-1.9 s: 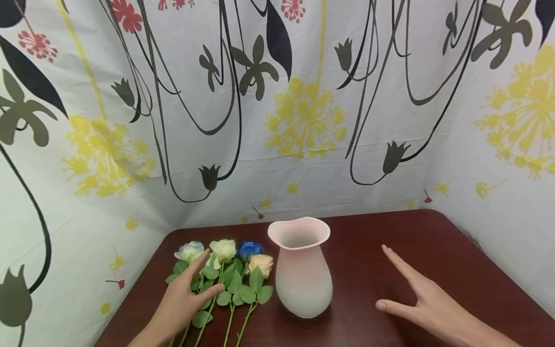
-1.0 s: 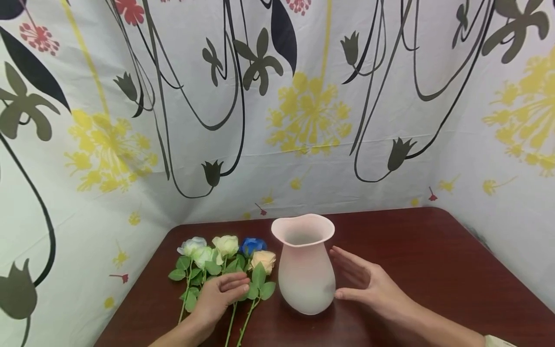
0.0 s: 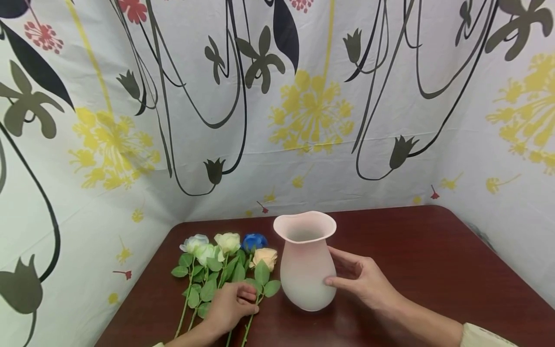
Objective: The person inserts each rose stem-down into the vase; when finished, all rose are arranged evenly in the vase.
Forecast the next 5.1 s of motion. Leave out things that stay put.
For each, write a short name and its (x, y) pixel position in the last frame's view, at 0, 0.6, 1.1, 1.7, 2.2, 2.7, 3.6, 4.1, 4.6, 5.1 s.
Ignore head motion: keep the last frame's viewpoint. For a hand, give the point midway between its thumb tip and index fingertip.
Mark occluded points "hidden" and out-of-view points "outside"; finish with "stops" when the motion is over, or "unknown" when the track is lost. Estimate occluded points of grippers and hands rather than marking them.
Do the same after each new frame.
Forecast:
peach rose: (265, 258) (273, 257) (260, 207) (200, 124) (181, 97) (250, 113) (334, 159) (310, 213) (320, 218) (320, 218)
left hand: (263, 301) (262, 300) (250, 253) (223, 183) (231, 156) (272, 177) (305, 209) (296, 211) (272, 206) (246, 211)

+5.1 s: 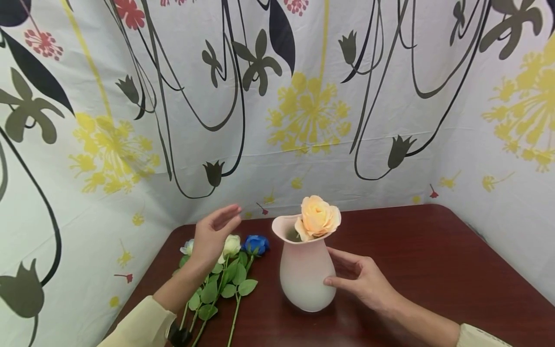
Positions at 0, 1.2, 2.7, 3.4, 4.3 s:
blue rose: (256, 245) (256, 245) (259, 250) (267, 246) (223, 183)
left hand: (245, 212) (238, 269) (256, 288) (255, 285) (230, 231)

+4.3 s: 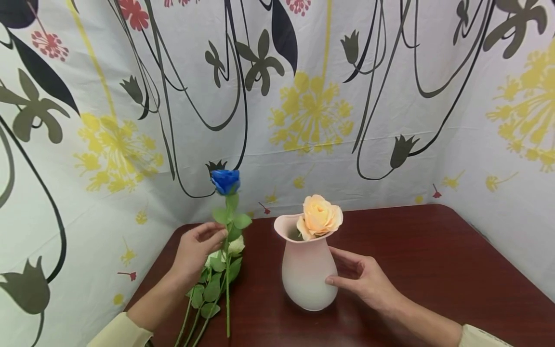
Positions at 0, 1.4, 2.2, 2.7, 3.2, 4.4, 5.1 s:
blue rose: (225, 182) (121, 102) (232, 138) (309, 193) (334, 203) (342, 201) (339, 201)
left hand: (232, 230) (198, 151) (266, 186) (296, 219) (313, 233) (318, 235) (247, 204)

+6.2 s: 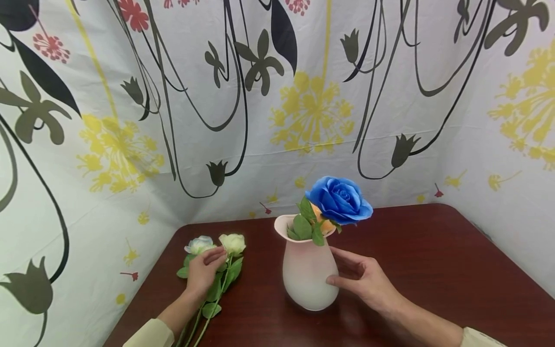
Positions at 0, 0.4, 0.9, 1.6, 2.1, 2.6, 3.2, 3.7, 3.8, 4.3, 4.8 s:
cream rose: (232, 244) (232, 244) (234, 248) (235, 246) (240, 243) (232, 208) (179, 153) (130, 110) (128, 103) (182, 95) (247, 104)
left hand: (230, 252) (234, 262) (238, 265) (232, 275) (233, 271) (221, 241) (193, 195) (173, 160) (177, 155) (222, 154) (260, 162)

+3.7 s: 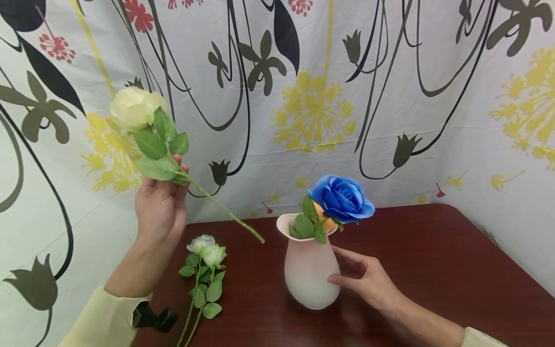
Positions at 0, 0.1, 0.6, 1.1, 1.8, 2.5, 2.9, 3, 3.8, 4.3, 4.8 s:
cream rose: (137, 109) (135, 102) (186, 95) (250, 104) (282, 110) (307, 155) (309, 177) (307, 180) stops
left hand: (178, 159) (181, 154) (225, 154) (263, 161) (280, 163) (297, 200) (297, 219) (297, 222) (296, 214) (260, 215) (222, 240)

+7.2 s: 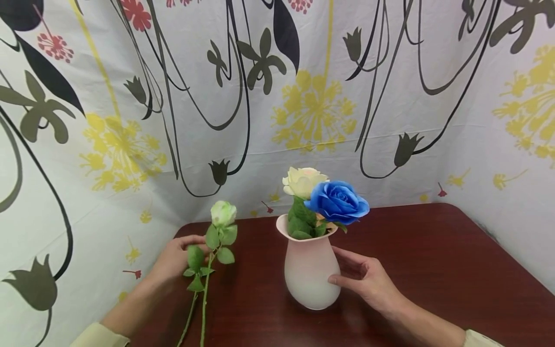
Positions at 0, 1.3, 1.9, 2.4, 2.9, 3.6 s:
pale green rose: (223, 214) (124, 97) (219, 109) (290, 158) (318, 207) (327, 220)
left hand: (216, 246) (171, 145) (233, 162) (280, 198) (301, 226) (310, 232)

